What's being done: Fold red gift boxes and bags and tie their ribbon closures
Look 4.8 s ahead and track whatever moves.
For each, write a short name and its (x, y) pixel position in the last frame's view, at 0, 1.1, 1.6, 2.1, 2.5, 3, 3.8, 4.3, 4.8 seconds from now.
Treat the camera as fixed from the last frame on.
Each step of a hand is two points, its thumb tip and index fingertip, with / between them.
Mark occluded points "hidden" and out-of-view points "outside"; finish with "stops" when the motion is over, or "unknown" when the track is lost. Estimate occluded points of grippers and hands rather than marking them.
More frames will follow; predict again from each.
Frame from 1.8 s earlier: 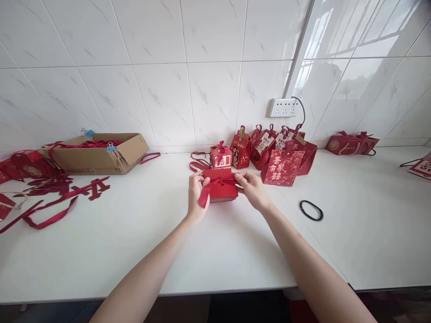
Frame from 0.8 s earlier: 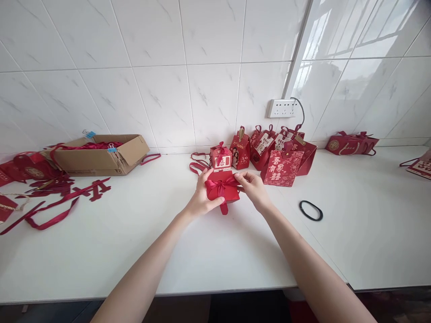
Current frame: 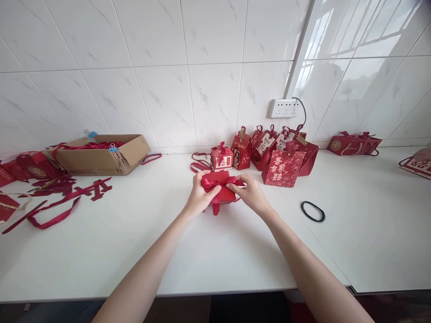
right hand: (228, 182)/(231, 185) (220, 206)/(228, 219) (222, 214)/(233, 226) (233, 177)/(241, 198) (230, 182)/(235, 191) (231, 179)/(236, 186) stops

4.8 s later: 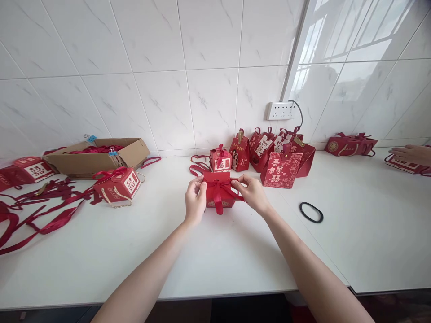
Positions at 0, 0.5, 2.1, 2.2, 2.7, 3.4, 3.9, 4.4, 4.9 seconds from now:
red gift box with ribbon bow and red cord handles: (219, 190) (222, 189) (214, 212) (216, 200) (224, 189) (220, 187) (219, 188) stops
left hand: (204, 183)/(204, 189) (208, 183)/(207, 191) (200, 179)/(199, 187) (197, 177)/(195, 184) (210, 182)/(210, 186) (221, 190)/(209, 173) (217, 192)/(208, 171) (214, 192)/(208, 170) (216, 196)/(206, 171)
right hand: (232, 180)/(235, 186) (233, 178)/(237, 183) (220, 219)/(213, 182) (220, 201)/(222, 173) (228, 181)/(229, 175) (227, 192)/(227, 171) (228, 187)/(227, 174) (230, 192)/(226, 173) (228, 191)/(226, 176)

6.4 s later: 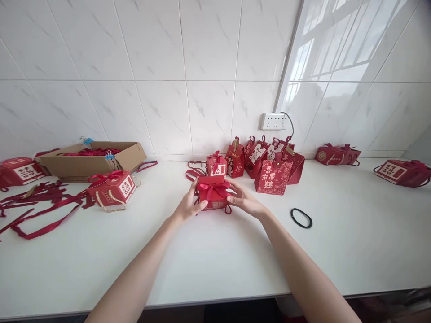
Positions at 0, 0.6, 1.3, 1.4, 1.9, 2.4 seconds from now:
right hand: (228, 196)/(222, 178) (226, 186)/(224, 194) (222, 192)/(222, 201) (227, 188)/(226, 197) (219, 205)/(221, 211) (220, 202)/(220, 210)

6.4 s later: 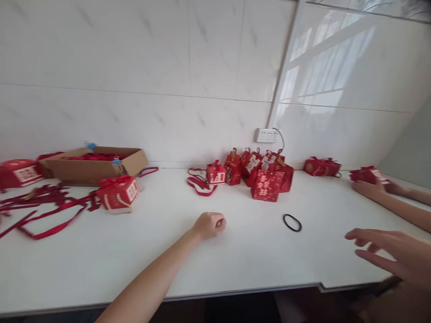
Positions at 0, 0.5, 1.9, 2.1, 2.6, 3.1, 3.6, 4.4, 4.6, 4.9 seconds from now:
red gift box with ribbon bow, gold lettering and gold cord handles: (119, 194) (117, 197) (228, 191) (231, 192) (227, 206) (229, 211) (231, 211) (221, 196) stops
left hand: (222, 221)/(223, 227) (142, 191)/(113, 192) (218, 207)/(213, 193) (216, 205)/(216, 196) (206, 193)/(209, 190) (214, 201)/(220, 194) (223, 212)/(226, 193) (215, 202)/(208, 188) (212, 198)/(201, 185) (209, 193)/(206, 199)
right hand: (350, 234)/(350, 235) (220, 212)/(217, 216) (239, 191)/(236, 186) (242, 190)/(237, 186) unknown

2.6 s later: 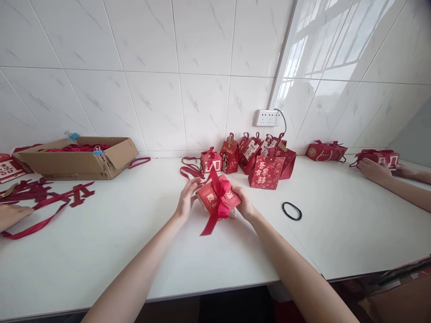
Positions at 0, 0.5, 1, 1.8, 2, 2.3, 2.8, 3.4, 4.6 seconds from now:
red gift box with ribbon bow, gold lettering and gold cord handles: (219, 197) (220, 203) (223, 204) (212, 187) (212, 189) (210, 188) (211, 187) (217, 187) (221, 186)
left hand: (197, 183)/(201, 180) (204, 193)/(213, 184) (214, 205)/(219, 183) (208, 193)/(200, 178) (204, 189)/(191, 175) (199, 184)/(197, 190) (202, 185)/(197, 189) (207, 191)/(203, 197) (218, 202)/(215, 209)

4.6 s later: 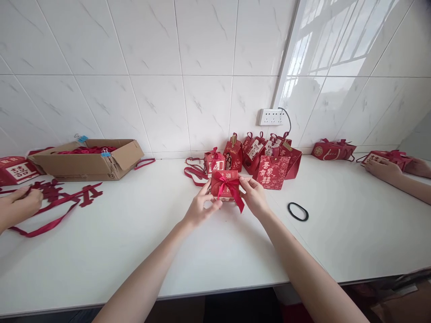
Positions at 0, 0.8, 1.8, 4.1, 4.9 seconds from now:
left hand: (222, 202)/(220, 209) (208, 185)/(206, 190) (208, 185)/(207, 190) unknown
right hand: (241, 176)/(242, 186) (235, 182)/(235, 189) (235, 180)/(237, 190) (229, 180)/(235, 182) (236, 179)/(236, 188)

